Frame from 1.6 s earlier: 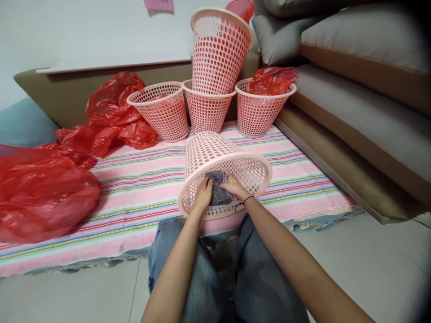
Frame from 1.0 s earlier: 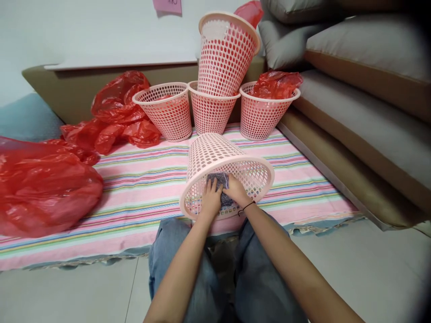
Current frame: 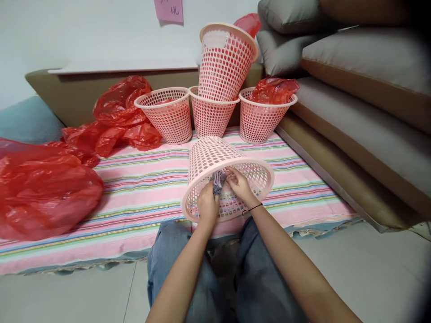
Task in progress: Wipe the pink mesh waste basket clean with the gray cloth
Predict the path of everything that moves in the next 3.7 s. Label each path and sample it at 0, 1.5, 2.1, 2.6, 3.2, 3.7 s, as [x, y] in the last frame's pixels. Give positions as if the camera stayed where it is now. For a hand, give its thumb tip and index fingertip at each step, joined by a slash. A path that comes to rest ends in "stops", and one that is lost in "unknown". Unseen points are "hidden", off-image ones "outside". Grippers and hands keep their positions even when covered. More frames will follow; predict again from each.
gray cloth: [218, 183] [225, 166] [215, 177] [214, 171] [208, 172] [209, 180]
left hand: [214, 195]/[216, 181] [196, 182]/[198, 179] [188, 179]/[190, 178] [188, 182]/[190, 178] [176, 177]/[181, 182] [174, 181]/[179, 187]
right hand: [227, 179]/[223, 169] [212, 165]/[206, 159] [207, 186]/[209, 181] [213, 171]/[206, 166] [202, 179]/[203, 173] [203, 185]/[204, 180]

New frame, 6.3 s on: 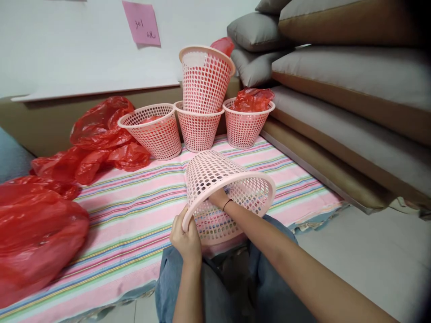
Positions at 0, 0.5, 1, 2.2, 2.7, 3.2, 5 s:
gray cloth: [219, 203] [220, 207] [227, 226] [215, 193] [216, 205] hidden [216, 204]
left hand: [190, 214]/[191, 207] [191, 216]/[191, 207] [190, 217]/[188, 211] [194, 202]/[190, 190] [192, 204]/[191, 195] stops
right hand: [201, 194]/[201, 187] [213, 218]/[213, 212] [228, 236]/[220, 234] [210, 199]/[209, 196] [222, 201]/[211, 201] unknown

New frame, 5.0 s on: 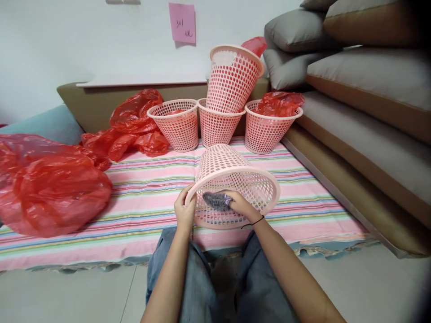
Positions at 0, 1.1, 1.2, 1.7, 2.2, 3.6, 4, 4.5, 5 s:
gray cloth: [218, 201] [219, 201] [221, 194] [218, 205] [227, 200] [229, 203] [224, 213] [222, 202] [224, 203]
left hand: [195, 194]/[195, 187] [195, 196]/[196, 187] [195, 196]/[196, 187] [195, 194]/[196, 187] [195, 195]/[196, 187] [214, 222]/[213, 223] [212, 224]/[213, 220] [213, 228]/[215, 228] [212, 235]/[212, 225]
right hand: [226, 201]/[213, 197] [229, 201]/[214, 195] [229, 200]/[215, 192] [228, 206]/[217, 207] [231, 202]/[219, 201] [222, 208]/[222, 205] [229, 219]/[217, 214] [225, 212]/[215, 197] [225, 215]/[217, 198]

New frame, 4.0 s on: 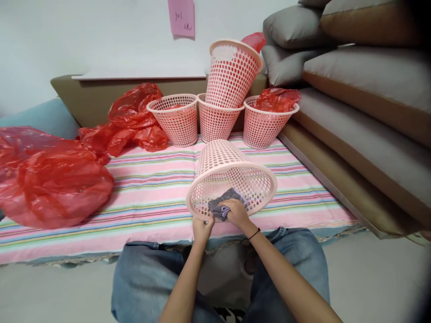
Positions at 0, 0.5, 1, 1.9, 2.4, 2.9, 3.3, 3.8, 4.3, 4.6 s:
pink mesh waste basket: [228, 181] [228, 182] [233, 181] [234, 180] [234, 180] [239, 178] [237, 180] stops
gray cloth: [224, 204] [222, 194] [223, 194] [223, 195] [223, 195] [224, 196] [224, 195] [222, 201] [222, 190] [222, 191]
left hand: [212, 214]/[213, 210] [214, 217]/[215, 218] [212, 225]/[213, 216] [208, 207]/[204, 194] [207, 200]/[205, 195] [248, 148]/[246, 156] [254, 161]/[255, 163] [245, 163]/[250, 163] [248, 163]/[252, 159] [251, 163]/[252, 156]
right hand: [229, 209]/[218, 205] [225, 203]/[215, 189] [224, 206]/[217, 191] [225, 206]/[217, 191] [225, 206]/[217, 191] [224, 205]/[217, 191] [224, 205]/[217, 191] [225, 211]/[215, 200] [223, 195]/[214, 186] [224, 199]/[215, 190]

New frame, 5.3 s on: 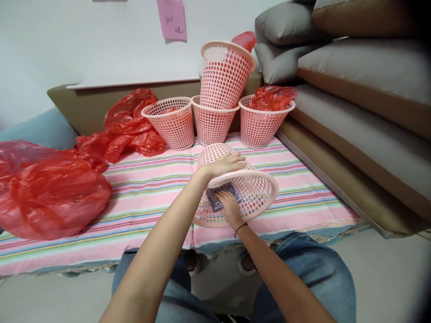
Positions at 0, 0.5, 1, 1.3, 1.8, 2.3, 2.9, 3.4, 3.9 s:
gray cloth: [222, 196] [220, 198] [219, 198] [220, 199] [220, 199] [220, 198] [221, 198] [218, 197] [210, 192]
left hand: [246, 166]/[249, 161] [247, 166]/[249, 162] [247, 166]/[250, 162] [247, 166]/[249, 161] [245, 167]/[246, 163] [245, 167]/[248, 161] [247, 168]/[251, 162] [246, 168]/[247, 161] [236, 170]/[240, 160]
right hand: [223, 205]/[214, 195] [222, 206]/[212, 197] [221, 204]/[212, 197] [222, 205]/[211, 197] [222, 205]/[211, 197] [223, 207]/[211, 196] [222, 206]/[211, 196] [223, 197]/[213, 191] [200, 193]/[202, 187]

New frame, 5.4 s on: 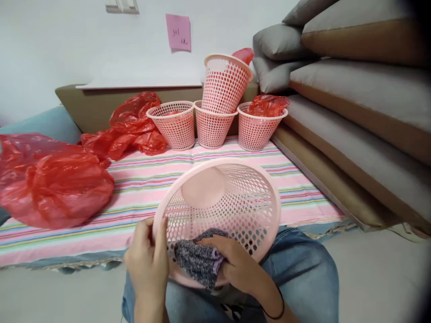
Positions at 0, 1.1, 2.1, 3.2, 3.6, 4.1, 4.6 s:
pink mesh waste basket: [217, 220] [232, 217] [238, 215] [244, 210] stops
gray cloth: [200, 258] [218, 242] [221, 243] [228, 203] stops
left hand: [162, 219]/[162, 223] [201, 193]/[202, 191] [204, 191]/[201, 200] [220, 182]/[216, 191] [222, 181]/[217, 191] [224, 180]/[219, 192] [225, 179]/[220, 190]
right hand: [221, 264]/[194, 246] [233, 255]/[205, 236] [237, 252]/[211, 238] [216, 205]/[217, 206] [219, 208]/[219, 207] [223, 209]/[219, 209] [223, 207]/[220, 204]

